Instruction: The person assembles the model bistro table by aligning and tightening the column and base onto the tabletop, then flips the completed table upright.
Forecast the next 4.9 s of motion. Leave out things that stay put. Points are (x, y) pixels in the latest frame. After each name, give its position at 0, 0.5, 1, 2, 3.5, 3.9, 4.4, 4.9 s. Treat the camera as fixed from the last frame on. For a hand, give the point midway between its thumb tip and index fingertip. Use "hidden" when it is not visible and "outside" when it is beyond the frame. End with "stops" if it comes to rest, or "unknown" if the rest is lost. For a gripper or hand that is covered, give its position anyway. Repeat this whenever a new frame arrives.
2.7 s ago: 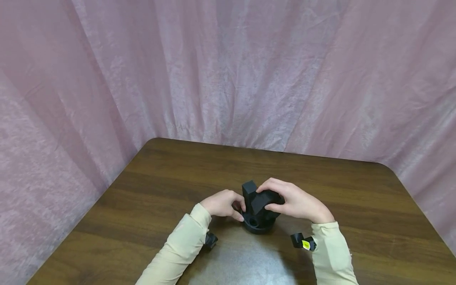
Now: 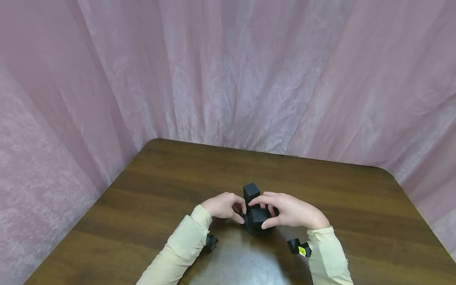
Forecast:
right hand: (255, 216) (258, 220) (255, 218) (253, 207) (268, 215) (262, 216) (250, 220) (254, 221)

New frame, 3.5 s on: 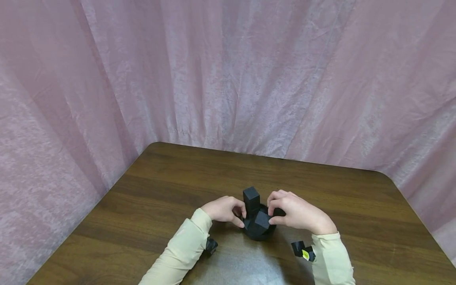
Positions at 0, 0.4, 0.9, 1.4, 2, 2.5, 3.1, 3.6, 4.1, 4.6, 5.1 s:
round black model tabletop: (259, 225) (260, 226) (259, 226) (259, 226) (259, 226) (259, 224) (261, 221) (260, 221) (260, 222) (259, 217) (257, 215)
black square model leg: (259, 224) (258, 226) (254, 226) (256, 227) (254, 226) (256, 224) (258, 221) (258, 221) (257, 222) (257, 211) (255, 203)
black square model leg: (252, 199) (252, 199) (252, 199) (252, 199) (252, 199) (252, 199) (250, 196) (250, 196) (250, 196) (249, 191) (242, 189)
right hand: (267, 219) (261, 220) (250, 224) (254, 225) (251, 225) (255, 223) (273, 223) (270, 233) (271, 231) (268, 226) (268, 218)

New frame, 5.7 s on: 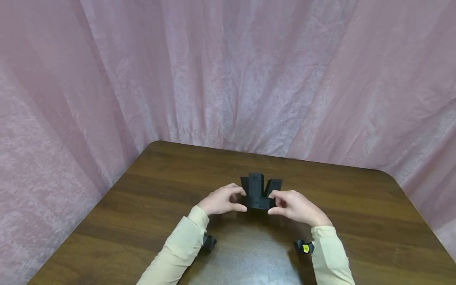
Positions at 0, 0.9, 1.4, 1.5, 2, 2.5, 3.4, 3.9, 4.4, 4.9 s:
round black model tabletop: (259, 203) (256, 205) (257, 207) (257, 207) (257, 210) (258, 208) (262, 214) (265, 218) stops
black square model leg: (255, 186) (260, 181) (260, 181) (260, 181) (260, 184) (260, 185) (261, 198) (262, 207) (266, 221) (267, 220)
black square model leg: (245, 183) hidden hidden hidden hidden (247, 189) (250, 186) (254, 189) (254, 198) (253, 200)
left hand: (245, 203) (245, 192) (244, 195) (245, 195) (245, 200) (246, 202) (247, 214) (247, 217) (248, 195) (253, 192)
right hand: (267, 208) (265, 200) (265, 203) (266, 203) (266, 208) (268, 209) (274, 221) stops

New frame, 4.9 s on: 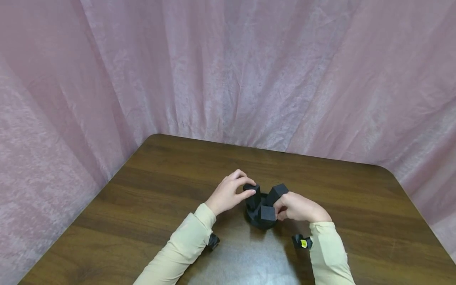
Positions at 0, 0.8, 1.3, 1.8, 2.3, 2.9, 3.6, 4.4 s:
round black model tabletop: (262, 215) (260, 214) (262, 214) (261, 215) (261, 196) (258, 188) (260, 194) (261, 202)
black square model leg: (266, 215) (262, 214) (265, 216) (263, 212) (263, 174) (262, 162) hidden hidden
black square model leg: (253, 196) (252, 193) (251, 192) (250, 190) (247, 179) (244, 190) (239, 206) (243, 220)
left hand: (253, 187) (255, 186) (246, 211) (244, 218) (248, 195) (248, 179) (249, 177) (252, 186)
right hand: (275, 218) (272, 219) (274, 222) (274, 221) (271, 199) (268, 183) (266, 177) (263, 187)

